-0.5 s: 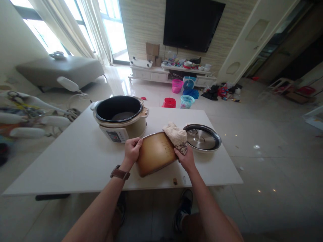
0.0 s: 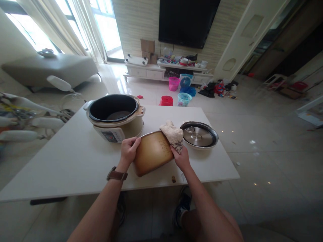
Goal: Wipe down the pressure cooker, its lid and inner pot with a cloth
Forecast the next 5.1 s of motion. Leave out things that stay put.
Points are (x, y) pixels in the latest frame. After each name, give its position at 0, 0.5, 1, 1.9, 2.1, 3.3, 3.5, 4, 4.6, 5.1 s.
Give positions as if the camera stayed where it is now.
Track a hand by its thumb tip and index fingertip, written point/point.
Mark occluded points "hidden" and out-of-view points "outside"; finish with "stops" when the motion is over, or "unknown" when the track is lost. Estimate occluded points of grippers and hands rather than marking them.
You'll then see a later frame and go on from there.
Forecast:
beige patterned cloth: (173, 136) (174, 135) (161, 142) (161, 140) (163, 139) (167, 137) (167, 136) (168, 136) stops
right hand: (171, 146)/(170, 146) (172, 145)/(171, 145) (161, 159)/(157, 144) (164, 155)/(160, 140) (165, 154)/(162, 140) (167, 150)/(168, 134) (168, 148)/(169, 134) (169, 148)/(170, 134) (169, 147)/(170, 135) (171, 146)/(171, 137)

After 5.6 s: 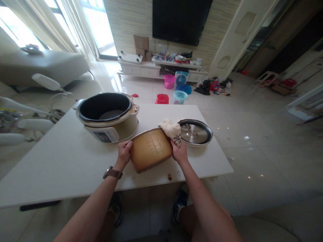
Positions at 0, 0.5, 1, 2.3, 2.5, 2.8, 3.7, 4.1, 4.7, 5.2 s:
beige patterned cloth: (172, 130) (174, 130) (152, 143) (177, 131) (178, 130) (177, 131) (177, 131) (177, 131) (157, 138) (168, 131)
left hand: (133, 141)/(126, 150) (140, 137)/(132, 147) (139, 141)/(134, 148) (134, 142)/(128, 152) (136, 141)/(130, 150) (139, 138)/(131, 148) stops
right hand: (171, 139)/(169, 140) (173, 138)/(171, 138) (151, 160)/(142, 145) (176, 136)/(174, 135) (176, 136)/(175, 134) (176, 136)/(174, 134) (176, 137)/(173, 137) (176, 136)/(173, 136) (162, 155)/(153, 140) (171, 142)/(169, 135)

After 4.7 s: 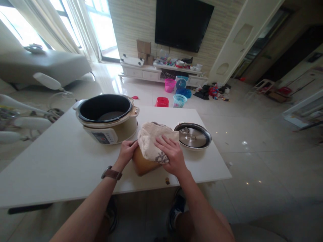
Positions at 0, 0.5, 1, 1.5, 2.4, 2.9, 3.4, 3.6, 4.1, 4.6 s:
beige patterned cloth: (156, 141) (167, 134) (171, 133) (175, 133) (174, 133) (165, 136) (169, 133) (171, 133) (177, 134) (176, 134)
left hand: (139, 141)/(131, 150) (138, 141)/(129, 151) (136, 142)/(128, 151) (135, 143)/(128, 152) (140, 141)/(130, 150) (139, 142)/(130, 151) (135, 144)/(127, 152) (134, 144)/(127, 153) (136, 142)/(129, 150) (140, 142)/(130, 150)
right hand: (161, 158)/(152, 143) (170, 145)/(168, 138) (172, 141)/(171, 140) (174, 140)/(172, 139) (174, 141)/(172, 140) (168, 149)/(166, 136) (171, 144)/(169, 140) (172, 142)/(171, 140) (176, 140)/(174, 139) (175, 140)/(173, 140)

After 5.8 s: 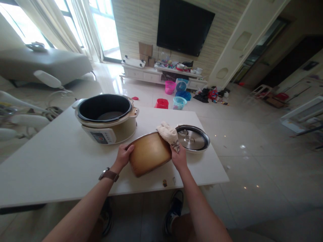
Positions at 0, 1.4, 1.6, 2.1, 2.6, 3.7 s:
beige patterned cloth: (169, 134) (165, 136) (172, 136) (176, 138) (157, 143) (177, 138)
left hand: (135, 145)/(126, 153) (138, 144)/(128, 152) (135, 145)/(127, 153) (138, 144)/(133, 151) (140, 144)/(133, 151) (139, 142)/(130, 151)
right hand: (170, 145)/(168, 141) (168, 149)/(166, 138) (172, 143)/(170, 141) (174, 142)/(173, 142) (160, 157)/(154, 144) (175, 142)/(173, 141)

